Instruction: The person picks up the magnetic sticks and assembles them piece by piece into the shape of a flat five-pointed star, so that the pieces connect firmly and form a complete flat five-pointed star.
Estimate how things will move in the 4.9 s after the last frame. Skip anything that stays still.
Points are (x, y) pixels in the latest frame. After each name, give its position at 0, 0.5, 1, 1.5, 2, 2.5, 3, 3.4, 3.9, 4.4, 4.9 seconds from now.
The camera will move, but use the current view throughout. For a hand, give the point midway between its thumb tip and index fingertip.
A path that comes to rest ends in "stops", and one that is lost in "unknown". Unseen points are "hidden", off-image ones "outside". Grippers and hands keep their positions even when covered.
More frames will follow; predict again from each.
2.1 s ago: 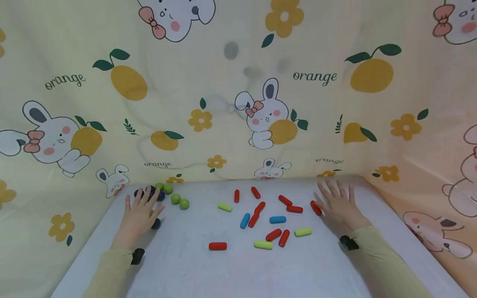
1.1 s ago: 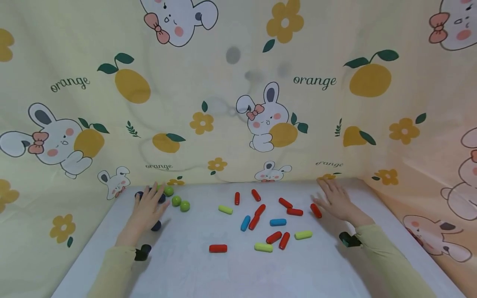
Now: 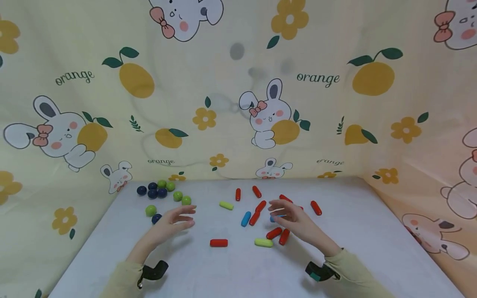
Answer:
red magnetic stick: (219, 243) (219, 243) (219, 243) (218, 243) (228, 246) (230, 248) stops
dark blue magnetic ball: (157, 219) (157, 219) (157, 219) (157, 219) (157, 219) (157, 219) (157, 219) (157, 219) (161, 219) (178, 222) (202, 235)
left hand: (200, 214) (213, 234) (217, 240) (218, 242) (226, 246) (216, 233) (172, 205) (168, 211) (172, 218) (188, 219) (211, 230)
right hand: (275, 210) (249, 236) (234, 239) (228, 239) (235, 243) (237, 246) stops

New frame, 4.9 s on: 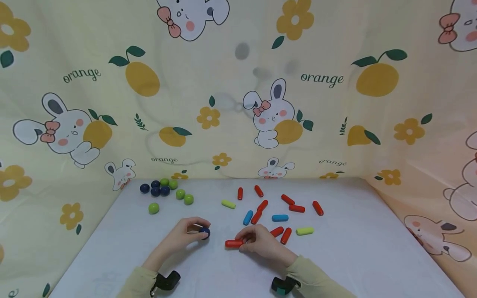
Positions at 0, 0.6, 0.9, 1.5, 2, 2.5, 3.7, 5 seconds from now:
dark blue magnetic ball: (204, 233) (217, 242) stops
lime green magnetic stick: (270, 241) (270, 241) (270, 241) (270, 241) (270, 241) (266, 239) (246, 231) (230, 233)
left hand: (213, 229) (226, 238) (228, 238) (226, 239) stops
right hand: (241, 241) (241, 242) (240, 242) (244, 239) (264, 221) (269, 235) (247, 231) (237, 226)

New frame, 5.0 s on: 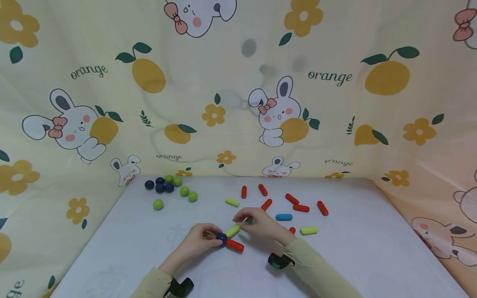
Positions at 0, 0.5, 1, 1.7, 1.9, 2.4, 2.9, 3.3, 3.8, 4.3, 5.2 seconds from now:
red magnetic stick: (235, 246) (236, 244) (238, 236) (237, 232) stops
dark blue magnetic ball: (221, 239) (222, 240) (231, 247) (238, 245) (238, 245) (242, 242) stops
lime green magnetic stick: (233, 231) (231, 230) (224, 237) (226, 241) (226, 241) (227, 244) stops
green magnetic ball: (193, 196) (193, 196) (193, 196) (193, 196) (193, 196) (193, 196) (193, 196) (193, 197) (198, 204) (220, 215) (225, 220)
left hand: (227, 237) (228, 238) (228, 235) (229, 239) (230, 239) (210, 210) (197, 190) (199, 194) (205, 202) (225, 211) (230, 214)
right hand: (241, 225) (243, 244) (242, 230) (241, 240) (241, 242) (243, 240) stops

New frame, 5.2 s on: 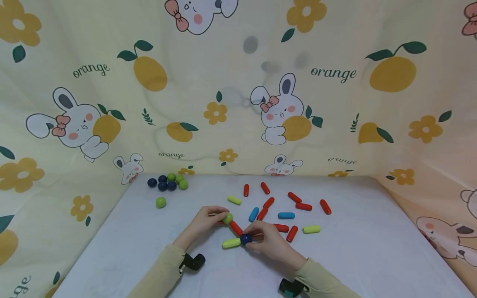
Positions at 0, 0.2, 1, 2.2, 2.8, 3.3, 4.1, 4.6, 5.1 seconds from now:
dark blue magnetic ball: (246, 239) (246, 239) (245, 239) (245, 240) (245, 239) (244, 239) (244, 241) (237, 246) (228, 249)
lime green magnetic stick: (232, 243) (232, 242) (230, 240) (230, 241) (230, 240) (230, 239) (230, 239) (224, 240) (218, 238)
green magnetic ball: (161, 202) (161, 202) hidden (170, 208) (207, 226) (214, 235) (215, 237) (212, 233) (211, 227)
left hand: (232, 212) (232, 211) (190, 191) (177, 202) (213, 221) (222, 228) (222, 233) (218, 228) (215, 224)
right hand: (248, 238) (249, 237) (248, 237) (248, 237) (248, 237) (248, 237) (248, 238) (242, 222) (237, 223)

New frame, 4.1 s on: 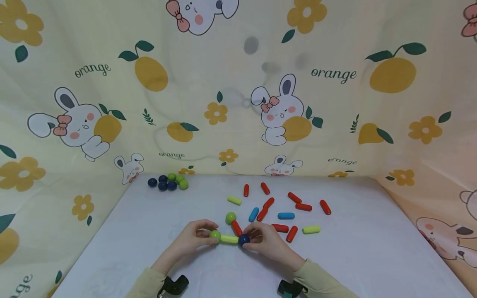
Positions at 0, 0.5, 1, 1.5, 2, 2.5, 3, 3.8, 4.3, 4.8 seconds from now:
red magnetic stick: (237, 228) (236, 231) (231, 235) (231, 241) (235, 244) (236, 248) stops
dark blue magnetic ball: (244, 241) (237, 246) (227, 249) (219, 252) (222, 253) stops
lime green magnetic stick: (230, 239) (224, 239) (218, 238) (218, 239) (220, 239) stops
green magnetic ball: (231, 218) (233, 219) (235, 223) (241, 230) (247, 236) (249, 241) stops
green magnetic ball: (215, 237) (212, 233) (211, 227) (216, 224) (217, 224) (219, 224) stops
red magnetic stick: (280, 228) (280, 228) (280, 228) (280, 228) (280, 228) (279, 227) (278, 226) (236, 215) (229, 217) (227, 217)
left hand: (222, 232) (218, 228) (215, 224) (223, 223) stops
right hand: (247, 238) (242, 222) (237, 223) (242, 231) (249, 236) (272, 222) (279, 228) (239, 216) (231, 217) (232, 211)

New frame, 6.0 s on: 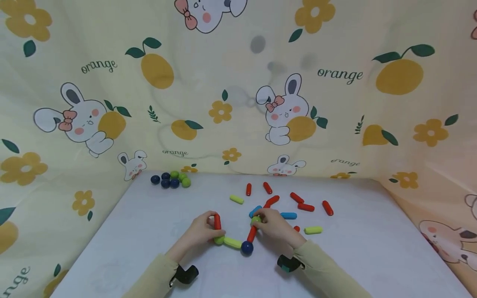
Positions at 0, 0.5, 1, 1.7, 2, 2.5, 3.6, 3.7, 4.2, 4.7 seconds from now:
dark blue magnetic ball: (247, 248) (255, 246) (256, 246) hidden hidden hidden hidden hidden hidden hidden
lime green magnetic stick: (233, 243) (240, 245) (241, 247) hidden hidden hidden hidden hidden hidden hidden
green magnetic ball: (219, 239) (224, 244) stops
red magnetic stick: (218, 222) (220, 231) stops
green magnetic ball: (186, 182) (186, 182) (186, 182) (186, 182) (186, 182) (186, 182) (196, 195) (197, 196) (210, 212) (213, 221)
left hand: (226, 223) (223, 225) (221, 226) (218, 219) (215, 214) (185, 169) (204, 195) (205, 196) (217, 210) (221, 218)
right hand: (256, 221) (258, 217) (255, 209) (227, 239) stops

